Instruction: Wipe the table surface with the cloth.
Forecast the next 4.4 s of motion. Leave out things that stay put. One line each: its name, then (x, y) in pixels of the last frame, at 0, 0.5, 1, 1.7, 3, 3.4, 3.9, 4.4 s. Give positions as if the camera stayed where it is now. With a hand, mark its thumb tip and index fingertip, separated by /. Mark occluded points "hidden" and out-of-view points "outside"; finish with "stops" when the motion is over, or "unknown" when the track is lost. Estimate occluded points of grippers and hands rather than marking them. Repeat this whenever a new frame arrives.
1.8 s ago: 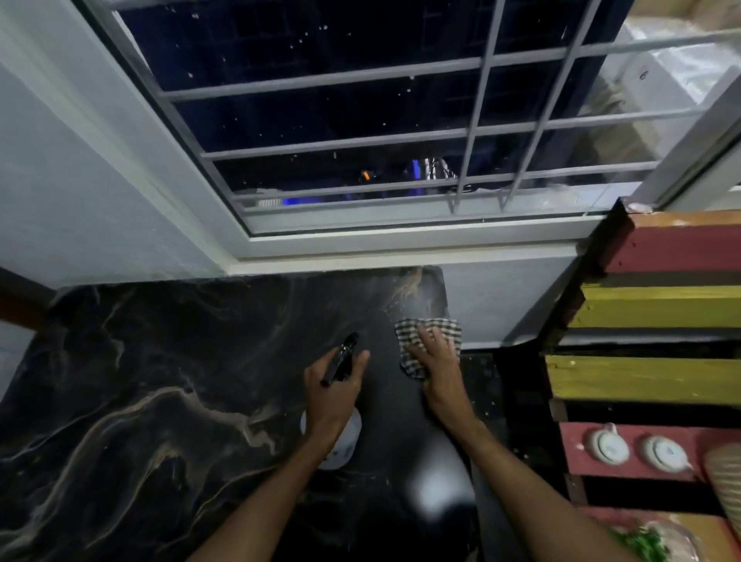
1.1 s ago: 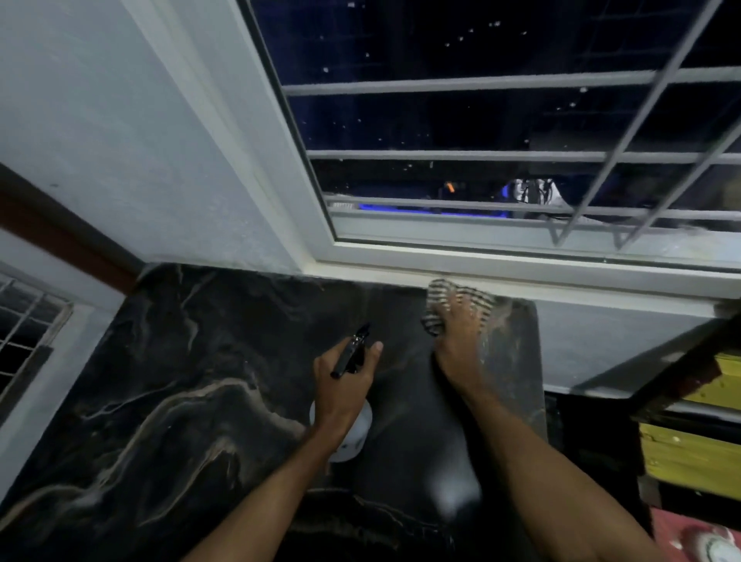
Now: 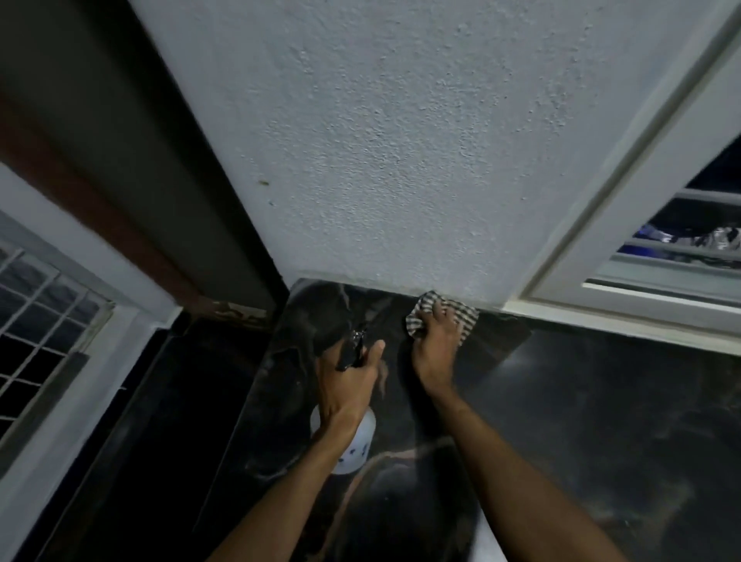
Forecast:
checkered cloth: (441, 316) (322, 296) (422, 333) (567, 353) (621, 389) (362, 386) (266, 394) (476, 452)
white spray bottle with black nozzle: (346, 417) (269, 420) (337, 454) (561, 492) (508, 534) (288, 514) (200, 541) outside
left hand: (379, 342)/(371, 367) (297, 341)/(294, 348) (369, 369)/(367, 390) (581, 408)/(581, 438) (534, 440)/(538, 483) (329, 418)/(318, 443) (236, 443)/(236, 453) (370, 532)/outside
right hand: (426, 349)/(421, 317) (305, 319)/(300, 297) (420, 367)/(405, 334) (576, 380)/(549, 358) (590, 420)/(575, 387) (359, 421)/(347, 391) (260, 433)/(245, 416) (464, 503)/(444, 448)

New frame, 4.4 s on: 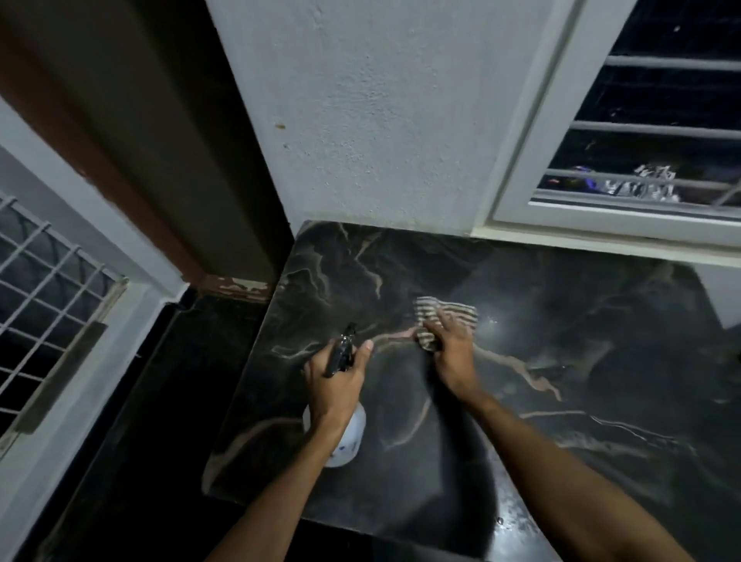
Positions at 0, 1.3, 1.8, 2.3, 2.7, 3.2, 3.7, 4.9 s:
checkered cloth: (445, 320) (279, 273) (275, 325) (352, 368) (385, 366) (242, 453) (324, 391) (478, 392)
white spray bottle with black nozzle: (336, 411) (219, 361) (232, 393) (303, 498) outside outside outside outside
left hand: (367, 343)/(360, 364) (236, 299)/(231, 320) (249, 324)/(246, 337) (307, 406)/(309, 425) (314, 491)/(320, 509) (218, 545)/outside (242, 528)/outside (384, 472)/(378, 504)
right hand: (437, 354)/(421, 323) (279, 296)/(264, 279) (292, 353)/(256, 341) (369, 397)/(336, 378) (403, 400)/(370, 378) (271, 482)/(228, 469) (330, 427)/(310, 396) (474, 441)/(451, 397)

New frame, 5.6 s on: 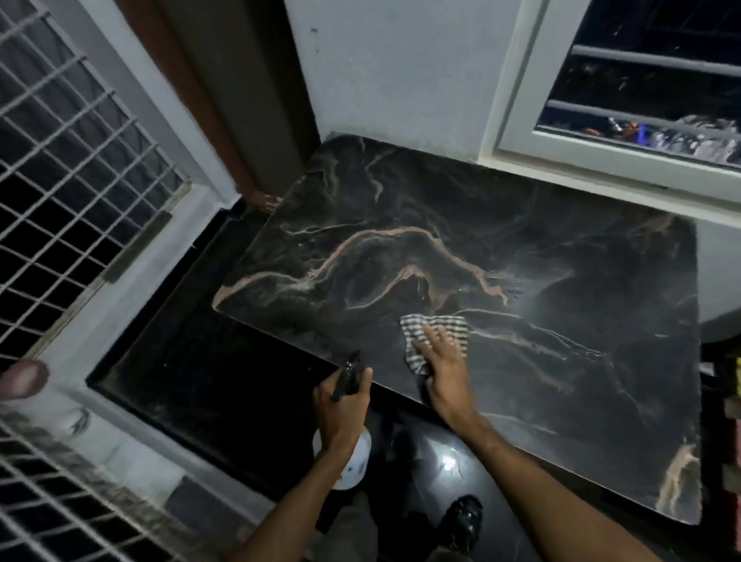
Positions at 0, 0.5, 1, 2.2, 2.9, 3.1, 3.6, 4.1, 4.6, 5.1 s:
checkered cloth: (433, 340) (342, 329) (348, 337) (343, 236) (499, 326) (566, 384) (621, 416) (487, 387) (620, 449) (699, 432)
white spray bottle with black nozzle: (343, 436) (258, 383) (259, 382) (294, 284) (389, 343) (418, 388) (444, 460) (392, 402) (498, 453) (586, 457)
left hand: (368, 369)/(364, 393) (274, 325)/(277, 336) (279, 326)/(279, 340) (320, 238)/(318, 249) (427, 298)/(416, 316) (459, 341)/(445, 363) (484, 408)/(471, 427) (434, 353)/(420, 372) (549, 412)/(524, 430) (628, 408)/(616, 430)
right hand: (433, 379)/(417, 339) (359, 368)/(330, 327) (361, 370)/(337, 333) (340, 263)/(329, 241) (484, 351)/(478, 319) (555, 421)/(546, 378) (587, 452)/(591, 402) (469, 403)/(467, 372) (620, 498)/(601, 439) (687, 454)/(666, 419)

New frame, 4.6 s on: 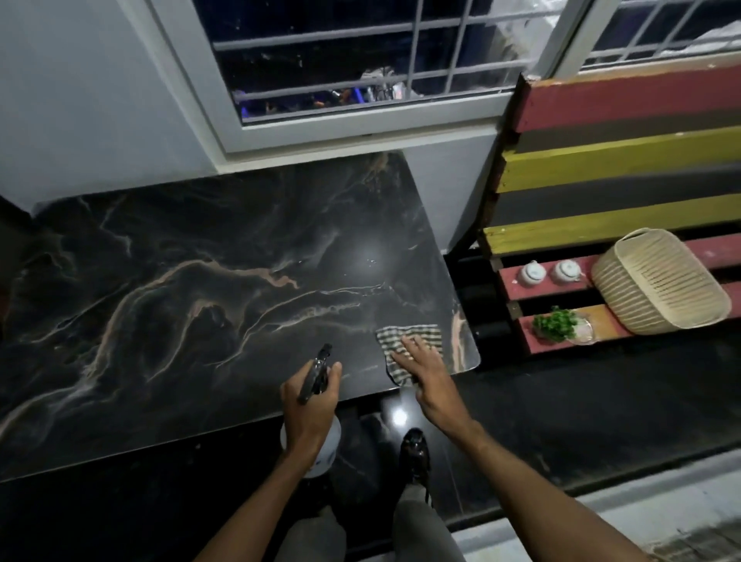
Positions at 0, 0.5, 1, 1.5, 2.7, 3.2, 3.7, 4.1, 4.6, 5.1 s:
checkered cloth: (409, 350) (445, 305) (369, 275) (241, 268) (116, 440) (254, 346) (265, 320) (248, 260) (363, 198) (292, 175)
white spray bottle with black nozzle: (313, 424) (371, 379) (289, 347) (162, 322) (24, 490) (166, 486) (207, 374) (192, 312) (250, 255) (268, 218)
left hand: (335, 363)/(326, 390) (383, 323)/(381, 345) (297, 292)/(298, 312) (173, 267)/(177, 281) (5, 418)/(20, 428) (146, 412)/(157, 436) (206, 312)/(210, 322) (201, 261)/(201, 274) (264, 212)/(262, 228) (272, 177)/(271, 193)
right hand: (424, 384)/(396, 352) (443, 325)/(428, 308) (372, 300)/(353, 280) (248, 285)/(228, 266) (107, 474)/(102, 475) (274, 360)/(247, 352) (274, 336)/(251, 330) (263, 270)/(240, 258) (355, 217)/(346, 207) (290, 195)/(281, 186)

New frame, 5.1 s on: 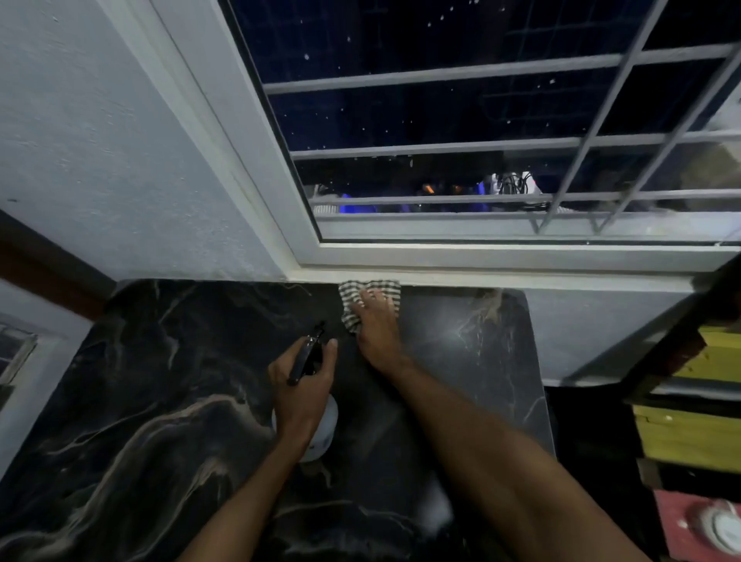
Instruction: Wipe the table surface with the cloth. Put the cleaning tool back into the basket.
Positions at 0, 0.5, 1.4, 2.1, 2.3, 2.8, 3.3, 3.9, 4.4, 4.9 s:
checkered cloth: (369, 301) (492, 303) (405, 462) outside outside outside outside outside outside outside
white spray bottle with black nozzle: (306, 408) (352, 419) outside outside outside outside outside outside outside outside
left hand: (328, 341)/(321, 368) (379, 351)/(371, 377) (207, 505)/(195, 541) outside outside outside outside outside outside outside
right hand: (360, 329)/(353, 310) (491, 327)/(477, 303) (363, 533)/(357, 485) outside outside outside outside outside outside outside

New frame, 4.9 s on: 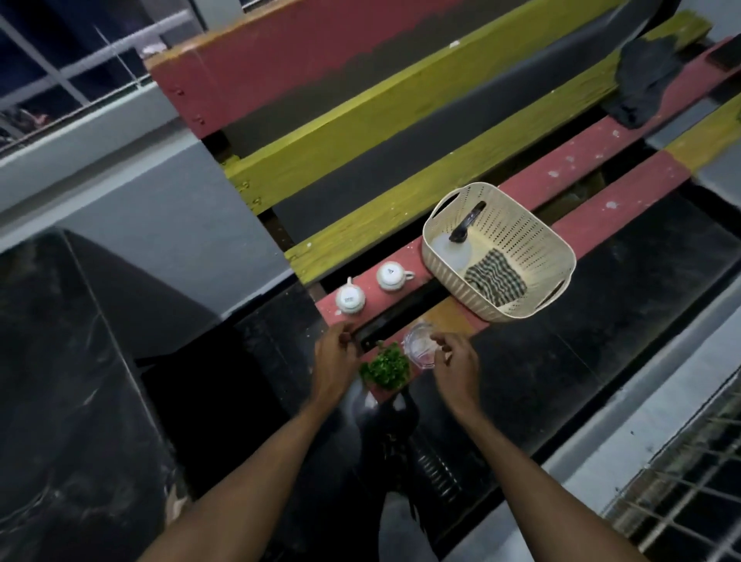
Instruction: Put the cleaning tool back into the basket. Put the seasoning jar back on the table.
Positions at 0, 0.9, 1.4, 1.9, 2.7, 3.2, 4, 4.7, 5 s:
small white ceramic jar with handle: (350, 299) (351, 296) (169, 335) outside outside outside outside outside outside
small white ceramic jar with handle: (391, 276) (386, 275) (242, 291) outside outside outside outside outside outside
left hand: (346, 347)/(356, 326) (364, 304)/(350, 288) (200, 343)/(166, 320) outside outside outside outside outside outside
right hand: (440, 357)/(430, 340) (390, 295)/(381, 263) (262, 312)/(238, 273) outside outside outside outside outside outside

